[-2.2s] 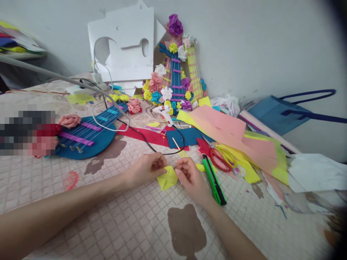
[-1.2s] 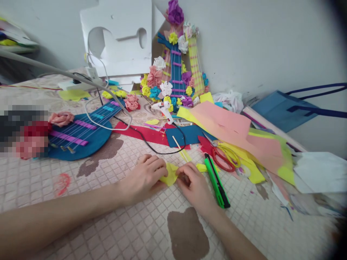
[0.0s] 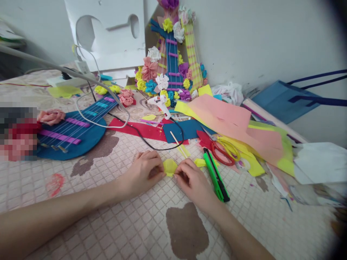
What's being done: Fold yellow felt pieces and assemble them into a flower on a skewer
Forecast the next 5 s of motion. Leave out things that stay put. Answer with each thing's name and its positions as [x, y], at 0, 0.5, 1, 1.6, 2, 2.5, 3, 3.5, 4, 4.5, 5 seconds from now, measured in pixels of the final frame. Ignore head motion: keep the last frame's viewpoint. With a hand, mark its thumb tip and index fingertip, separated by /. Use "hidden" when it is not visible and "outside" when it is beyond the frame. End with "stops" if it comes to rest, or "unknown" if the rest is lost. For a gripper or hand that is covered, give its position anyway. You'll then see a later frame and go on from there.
yellow felt piece: [170, 168] [170, 167] [169, 168] [169, 168] [170, 168] [170, 169] [170, 169] [168, 168] [167, 155] [166, 168] [166, 171]
left hand: [161, 173]/[161, 174] [160, 171]/[160, 174] [160, 170]/[160, 174] [160, 171]/[160, 174] [159, 171]/[160, 174] [158, 171]/[166, 173] [160, 173]/[164, 169] [161, 168]/[164, 162] [163, 161]/[161, 160] [168, 180]/[167, 175] [168, 171]/[165, 169]
right hand: [179, 176]/[178, 179] [178, 174]/[178, 178] [178, 174]/[178, 177] [178, 174]/[178, 178] [178, 175]/[178, 178] [178, 173]/[174, 174] [179, 175]/[177, 169] [181, 171]/[181, 170] [180, 162]/[179, 158] [174, 168]/[176, 168] [172, 171]/[174, 171]

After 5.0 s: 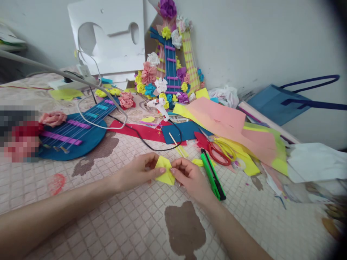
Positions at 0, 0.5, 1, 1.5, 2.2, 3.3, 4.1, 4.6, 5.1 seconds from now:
left hand: [167, 170]/[164, 169] [162, 164]/[158, 168] [152, 164]/[158, 166] [154, 164]/[160, 166] [155, 170]/[155, 174] [154, 169]/[154, 171] [155, 170]/[153, 170] [153, 168]/[153, 169] [153, 167]/[152, 169]
right hand: [170, 170]/[172, 171] [173, 170]/[172, 167] [174, 170]/[172, 168] [169, 182]/[166, 174] [170, 175]/[166, 178] [170, 172]/[169, 174] [170, 169]/[168, 173] stops

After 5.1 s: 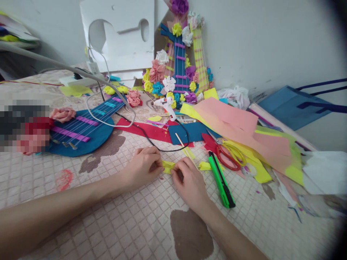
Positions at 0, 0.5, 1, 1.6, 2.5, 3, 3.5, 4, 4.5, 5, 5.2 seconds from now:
left hand: [159, 168]/[159, 170] [158, 168]/[159, 169] [158, 167]/[166, 170] [159, 166]/[166, 162] [159, 168]/[163, 163] [158, 167]/[165, 160] [157, 166]/[165, 162] [159, 166]/[165, 162] [161, 165]/[166, 167] stops
right hand: [175, 171]/[175, 174] [175, 172]/[175, 175] [176, 172]/[170, 173] [176, 173]/[171, 166] [176, 172]/[172, 164] [178, 168]/[171, 167] [177, 164]/[171, 167] [174, 174]/[169, 168] [175, 173]/[169, 169] [174, 174]/[170, 172] [176, 171]/[171, 172]

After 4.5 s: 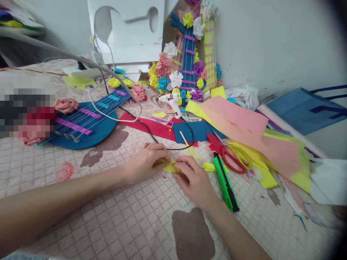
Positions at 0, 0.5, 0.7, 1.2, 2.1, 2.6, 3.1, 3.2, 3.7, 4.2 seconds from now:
left hand: [164, 163]/[169, 165] [164, 166]/[168, 166] [165, 163]/[167, 167] [165, 160]/[166, 163] [166, 160]/[165, 162] [163, 157]/[162, 160] [161, 157]/[163, 159] [163, 157]/[164, 157] [172, 163]/[167, 166] [172, 164]/[168, 167]
right hand: [178, 172]/[172, 168] [177, 173]/[173, 171] [179, 170]/[174, 171] [180, 166]/[177, 168] [179, 163]/[178, 167] [180, 162]/[180, 166] [179, 162]/[179, 164] [180, 163]/[179, 165] [178, 166]/[179, 165] [176, 169]/[175, 171]

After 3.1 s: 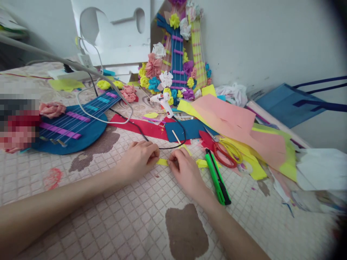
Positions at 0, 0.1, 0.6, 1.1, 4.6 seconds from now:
yellow felt piece: [162, 162] [163, 162] [163, 163] [163, 162] [156, 157]
left hand: [154, 157]/[155, 159] [156, 156]/[157, 157] [163, 162]/[159, 165] [163, 163]/[160, 166] [153, 156]/[153, 158]
right hand: [172, 161]/[171, 163] [172, 162]/[172, 163] [170, 164]/[170, 163] [167, 168]/[167, 170] unknown

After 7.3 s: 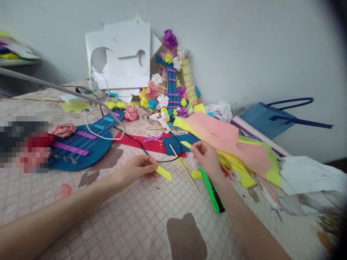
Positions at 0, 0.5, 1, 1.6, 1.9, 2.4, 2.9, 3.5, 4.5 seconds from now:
yellow felt piece: [164, 173] [170, 182] [173, 177] [169, 185] [169, 185] [202, 187] [198, 187] [198, 186] [177, 179]
folded yellow felt petal: [186, 144] [197, 139] stops
small folded yellow felt piece: [196, 174] [196, 174] [196, 174] [196, 174] [196, 174] [196, 174] [196, 174] [204, 173] [199, 166]
left hand: [160, 167]/[156, 168] [167, 174]/[165, 175] [175, 171]/[168, 173] [174, 177]/[167, 179] [174, 179]/[168, 181] [198, 189]/[204, 189] [195, 188]/[199, 188] [195, 188]/[198, 189] [183, 174]/[175, 173]
right hand: [191, 148]/[192, 149] [176, 177]/[176, 175] [173, 179]/[177, 185] [205, 167]/[207, 168] [208, 173]/[210, 173] [205, 174]/[209, 171] [217, 173]/[219, 169] [207, 173]/[201, 170] [206, 168]/[203, 166]

